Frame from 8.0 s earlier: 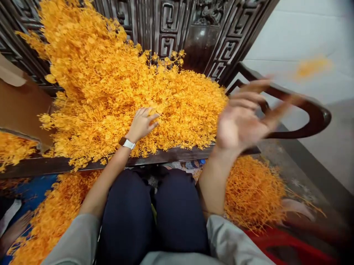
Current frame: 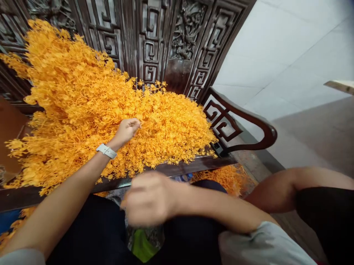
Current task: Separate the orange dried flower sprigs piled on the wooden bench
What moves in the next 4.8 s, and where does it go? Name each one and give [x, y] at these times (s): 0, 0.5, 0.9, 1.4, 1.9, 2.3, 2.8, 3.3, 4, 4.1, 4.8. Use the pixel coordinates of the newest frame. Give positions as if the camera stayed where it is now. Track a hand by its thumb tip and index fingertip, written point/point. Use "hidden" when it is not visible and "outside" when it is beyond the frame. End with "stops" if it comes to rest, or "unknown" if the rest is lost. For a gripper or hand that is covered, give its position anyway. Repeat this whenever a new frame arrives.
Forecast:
orange dried flower sprig: [138, 123] [139, 124] [154, 129] [153, 138] [151, 141] [139, 122] [153, 135] [148, 129] hidden hidden hidden
left hand: [141, 124]/[138, 129] [140, 122]/[141, 130] [149, 133]/[142, 140] [150, 141]/[144, 147] [141, 142]/[145, 147] [138, 120]/[138, 129] [152, 139]/[143, 146] [143, 127]/[137, 135] [170, 143]/[170, 141] [168, 145]/[172, 137] [134, 134]/[129, 112]
right hand: [125, 214]/[137, 215] [174, 115]/[182, 106] [168, 119]/[162, 121] [153, 138]/[155, 138] [153, 152]/[157, 155] [189, 109]/[180, 114] [154, 135]/[158, 138] [158, 138]/[164, 140] [154, 145]/[152, 137] [155, 141]/[155, 143] [176, 125]/[177, 132]

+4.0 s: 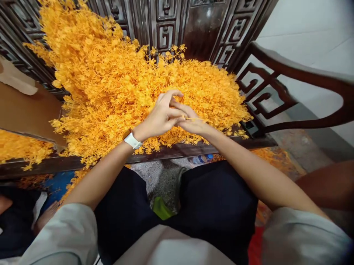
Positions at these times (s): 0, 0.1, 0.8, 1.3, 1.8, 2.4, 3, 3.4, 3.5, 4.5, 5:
long orange dried flower sprig: hidden hidden [190, 111] [187, 116] [184, 122] [161, 113] [150, 116] [149, 115] [148, 115] [145, 114] [122, 107]
small orange flower head: hidden hidden hidden hidden hidden hidden [170, 138] [154, 222] [165, 223] hidden hidden
left hand: [185, 117]/[186, 116] [183, 120]/[188, 111] [148, 112]/[141, 89] [150, 115]/[143, 93] [175, 112]/[174, 109] [163, 97]/[155, 103] [143, 78]/[139, 96] unknown
right hand: [168, 120]/[166, 113] [169, 117]/[169, 120] [193, 93]/[194, 105] unknown

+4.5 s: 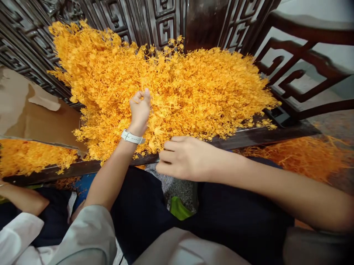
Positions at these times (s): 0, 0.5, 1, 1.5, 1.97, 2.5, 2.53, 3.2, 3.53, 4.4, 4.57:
long orange dried flower sprig: [152, 114] [129, 111] [157, 116] [141, 107] [150, 115] [135, 105] [133, 105] [149, 115] [139, 108] [151, 117] [146, 115]
left hand: [146, 79]/[144, 99] [125, 76]/[126, 94] [163, 86]/[159, 99] [144, 83]/[140, 97] [154, 83]/[151, 98] [137, 84]/[135, 97] [134, 82]/[131, 97] [149, 80]/[147, 96] [136, 88]/[129, 95] [153, 82]/[148, 97] [144, 84]/[141, 96]
right hand: [165, 157]/[170, 164] [200, 95]/[181, 86] [177, 102]/[182, 107] [172, 211]/[180, 219] [175, 104]/[177, 105] [167, 218]/[180, 213] [174, 235]/[187, 229] [167, 111]/[170, 113] [162, 137]/[162, 136] [166, 118]/[171, 128] [161, 137]/[171, 145]

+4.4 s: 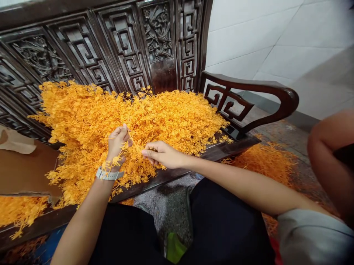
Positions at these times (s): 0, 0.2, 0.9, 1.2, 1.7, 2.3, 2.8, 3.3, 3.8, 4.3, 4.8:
long orange dried flower sprig: [128, 151] [125, 149] [128, 150] [135, 153] [129, 148] [123, 147] [139, 153] [107, 147] [119, 150] [133, 155] [107, 146]
small orange flower head: hidden hidden hidden hidden hidden hidden [144, 155] [130, 242] [156, 81] hidden hidden
left hand: [129, 123]/[126, 134] [123, 124]/[121, 133] [123, 120]/[126, 131] [134, 123]/[136, 136] [128, 122]/[128, 134] [120, 121]/[122, 131] [136, 125]/[136, 134] [102, 117]/[108, 130] unknown
right hand: [139, 151]/[147, 157] [137, 168]/[148, 173] [137, 153]/[145, 153] [139, 152]/[145, 144] [140, 142]/[152, 149] [157, 120]/[154, 126] [140, 157]/[153, 166] [144, 227]/[143, 232] [136, 157]/[141, 153] [136, 165]/[149, 171] [136, 167]/[137, 171]

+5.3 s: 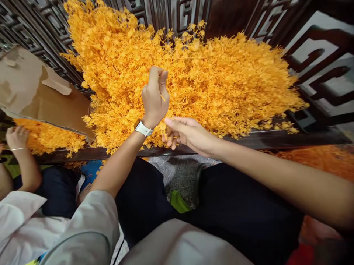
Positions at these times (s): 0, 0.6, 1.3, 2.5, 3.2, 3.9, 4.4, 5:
long orange dried flower sprig: [164, 114] [128, 94] [162, 99] [167, 102] [134, 91] [128, 74] [165, 80] [173, 80]
left hand: [165, 68]/[160, 80] [123, 60]/[124, 75] [160, 66]/[154, 79] [167, 64]/[166, 81] [141, 69]/[133, 67] [127, 59]/[117, 61] unknown
right hand: [160, 119]/[165, 131] [168, 203]/[183, 207] [171, 125]/[175, 126] [177, 108]/[182, 103] [211, 63]/[193, 80] unknown

